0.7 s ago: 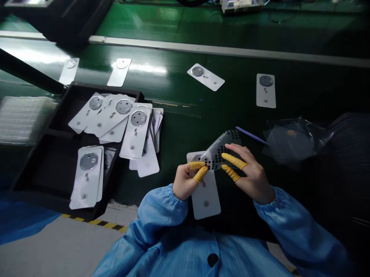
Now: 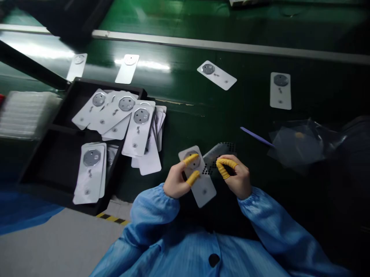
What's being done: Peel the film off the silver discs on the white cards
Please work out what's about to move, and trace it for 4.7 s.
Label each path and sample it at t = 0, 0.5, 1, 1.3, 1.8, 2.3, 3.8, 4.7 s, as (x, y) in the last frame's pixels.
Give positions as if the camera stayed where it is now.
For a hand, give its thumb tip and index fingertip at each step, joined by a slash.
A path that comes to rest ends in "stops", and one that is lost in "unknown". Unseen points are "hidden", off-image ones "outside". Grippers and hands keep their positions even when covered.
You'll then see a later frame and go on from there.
white card with silver disc: (198, 177) (211, 175) (213, 172) (215, 172) (215, 176) (215, 177) (213, 185) (218, 180)
clear sheet with black dots: (219, 157) (225, 150) stops
left hand: (198, 173)/(197, 157) (213, 187)/(210, 165) (215, 186)/(214, 168) (217, 188)/(216, 166) (220, 195)/(216, 168) (217, 190)/(216, 170) (217, 189)/(214, 170) unknown
right hand: (220, 164)/(219, 163) (221, 177)/(214, 167) (219, 188)/(209, 174) (220, 191)/(213, 175) (221, 190)/(214, 176) (217, 191)/(213, 168) (221, 188)/(212, 169) (217, 163)/(218, 144)

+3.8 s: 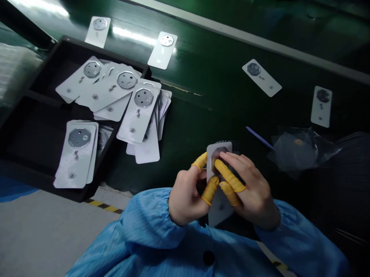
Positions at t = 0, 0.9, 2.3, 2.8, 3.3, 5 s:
white card with silver disc: (220, 183) (213, 174) (180, 142) (184, 141) (179, 141) (176, 126)
white card with silver disc: (321, 106) (321, 106) hidden hidden (291, 89) (279, 91)
right hand: (225, 186)/(218, 167) (224, 160)/(224, 141) unknown

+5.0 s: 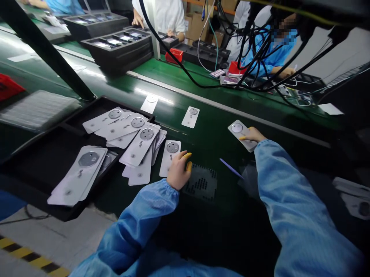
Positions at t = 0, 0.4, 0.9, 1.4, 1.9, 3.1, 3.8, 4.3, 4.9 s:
clear sheet with black dots: (201, 183) (201, 183) (201, 183) (201, 183) (201, 183) (199, 187) (206, 195) (197, 192) (205, 208)
white card with silver disc: (243, 135) (253, 131) (264, 136) (248, 130) (93, 144) (88, 169) stops
white card with silver disc: (241, 131) (241, 131) (248, 137) (237, 130) (91, 150) (77, 195) stops
left hand: (188, 162)/(192, 154) (233, 137)/(230, 134) (246, 133)/(242, 128) (237, 122)/(237, 113) (112, 142)/(102, 127) (190, 204)/(184, 190) (197, 216)/(198, 205) (181, 211)/(184, 197) unknown
right hand: (242, 128)/(244, 128) (250, 130)/(249, 131) (263, 133)/(261, 134) (243, 135)/(248, 129) (169, 166)/(169, 150) (195, 204)/(191, 195) (198, 212)/(194, 205) (198, 206)/(198, 201) (213, 209)/(212, 205)

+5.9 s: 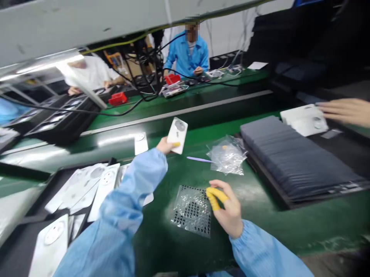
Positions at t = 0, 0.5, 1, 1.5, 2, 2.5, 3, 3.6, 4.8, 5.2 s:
white card with silver disc: (177, 135) (203, 229) (210, 222) (202, 220) (204, 223) (208, 228) (207, 232) (207, 231) (213, 232) (212, 230)
left hand: (185, 145)/(179, 142) (182, 227)/(182, 202) (179, 232)/(178, 213) (176, 233)/(177, 221) (172, 225)/(171, 205) (172, 228)/(170, 207) (165, 221)/(166, 208) (160, 223)/(163, 212) (164, 223)/(168, 210) (158, 218)/(163, 208)
right hand: (212, 194)/(208, 189) (185, 211)/(177, 205) (185, 224)/(175, 216) (187, 238)/(172, 214) (181, 225)/(170, 214) (179, 220)/(169, 214) (174, 219)/(178, 187) (171, 211)/(174, 189) (178, 213)/(172, 209) (184, 198)/(176, 201)

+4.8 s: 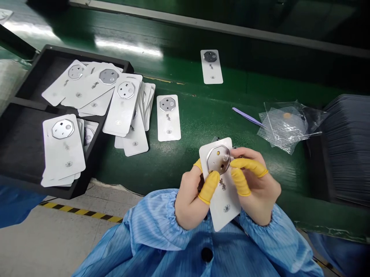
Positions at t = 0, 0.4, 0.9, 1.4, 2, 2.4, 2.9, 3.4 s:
white card with silver disc: (220, 183) (216, 180) (214, 176) (214, 172) (215, 161) (216, 171) (216, 175) (204, 172)
left hand: (218, 175)/(222, 162) (211, 167)/(215, 157) (215, 174)/(217, 164) (214, 172)/(217, 165) (215, 171)/(220, 160) (217, 173)/(217, 174) (213, 164)/(215, 153) (209, 153)/(203, 148)
right hand: (232, 169)/(232, 164) (252, 158)/(239, 157) (224, 169)/(218, 161) (221, 163)/(219, 155) (225, 165)/(223, 158) (220, 164)/(228, 137) (221, 157)/(227, 134) (229, 162)/(229, 132)

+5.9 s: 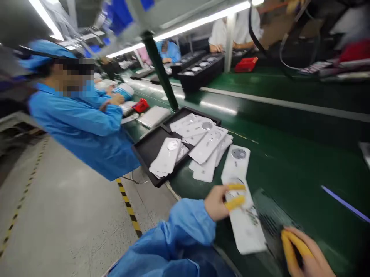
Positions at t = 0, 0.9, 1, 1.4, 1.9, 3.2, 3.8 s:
white card with silver disc: (244, 215) (291, 259) (284, 260) (285, 263) (282, 258) (274, 247) (273, 245)
left hand: (246, 201)/(246, 191) (284, 261)/(282, 264) (281, 258)/(275, 261) (288, 254)/(292, 250) (288, 247)/(288, 231) (286, 231)/(281, 231) (279, 222)/(277, 220)
right hand: (284, 246)/(279, 230) outside/(305, 248) outside/(292, 238) (294, 270)/(284, 231) (301, 252)/(328, 231) (279, 228)/(289, 202) (284, 228)/(292, 199)

